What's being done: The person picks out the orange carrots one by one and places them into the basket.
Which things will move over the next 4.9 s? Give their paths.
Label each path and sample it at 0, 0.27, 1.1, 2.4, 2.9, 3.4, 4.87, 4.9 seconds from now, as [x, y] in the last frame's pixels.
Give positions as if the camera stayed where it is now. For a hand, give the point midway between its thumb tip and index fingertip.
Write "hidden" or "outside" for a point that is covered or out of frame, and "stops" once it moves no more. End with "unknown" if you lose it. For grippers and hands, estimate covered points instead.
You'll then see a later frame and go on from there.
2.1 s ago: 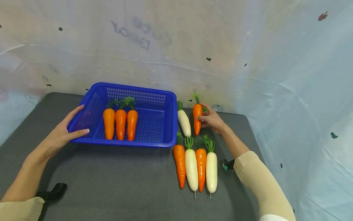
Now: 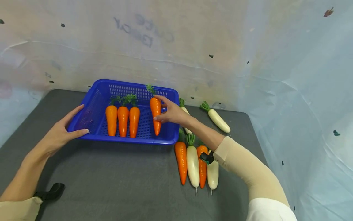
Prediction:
orange carrot: [156, 114] [153, 114] [145, 121] stops
white radish: [213, 171] [213, 171] [213, 171] [213, 171] [213, 171] [213, 171] [221, 170] [223, 170]
right hand: [152, 107] [148, 108] [140, 115] [146, 109] [165, 113] [189, 120] [201, 153] [201, 153]

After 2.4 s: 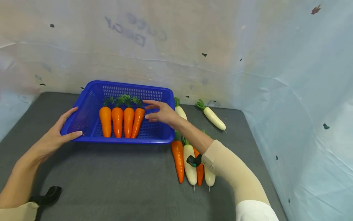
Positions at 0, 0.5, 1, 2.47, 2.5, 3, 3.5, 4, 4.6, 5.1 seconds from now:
orange carrot: [200, 168] [200, 168] [200, 168] [200, 168] [200, 168] [199, 158] [201, 151] [198, 136] [177, 117] [161, 117]
white radish: [210, 173] [210, 173] [210, 173] [217, 166] [219, 166] [221, 163] stops
right hand: [141, 109] [160, 112] [184, 119] [198, 151] [197, 151] [194, 149] [196, 141] [191, 127] [170, 108] [154, 107]

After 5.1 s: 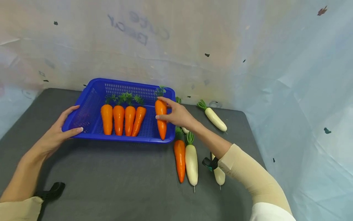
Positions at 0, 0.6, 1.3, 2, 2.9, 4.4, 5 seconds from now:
orange carrot: [161, 117] [150, 116] [146, 120] stops
orange carrot: [180, 159] [180, 159] [180, 159] [180, 159] [180, 159] [178, 164] [177, 169]
right hand: [154, 107] [144, 107] [141, 113] [142, 114] [161, 116] [172, 149] [167, 156]

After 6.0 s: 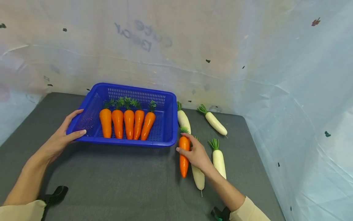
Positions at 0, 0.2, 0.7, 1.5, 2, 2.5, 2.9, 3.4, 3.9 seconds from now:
orange carrot: [184, 155] [187, 148] [188, 133] [164, 119] [155, 121] [153, 123] [155, 124] [158, 126] [158, 126]
right hand: [177, 142] [181, 135] [182, 120] [158, 109] [149, 113] [149, 114] [150, 112] [157, 104] [170, 108]

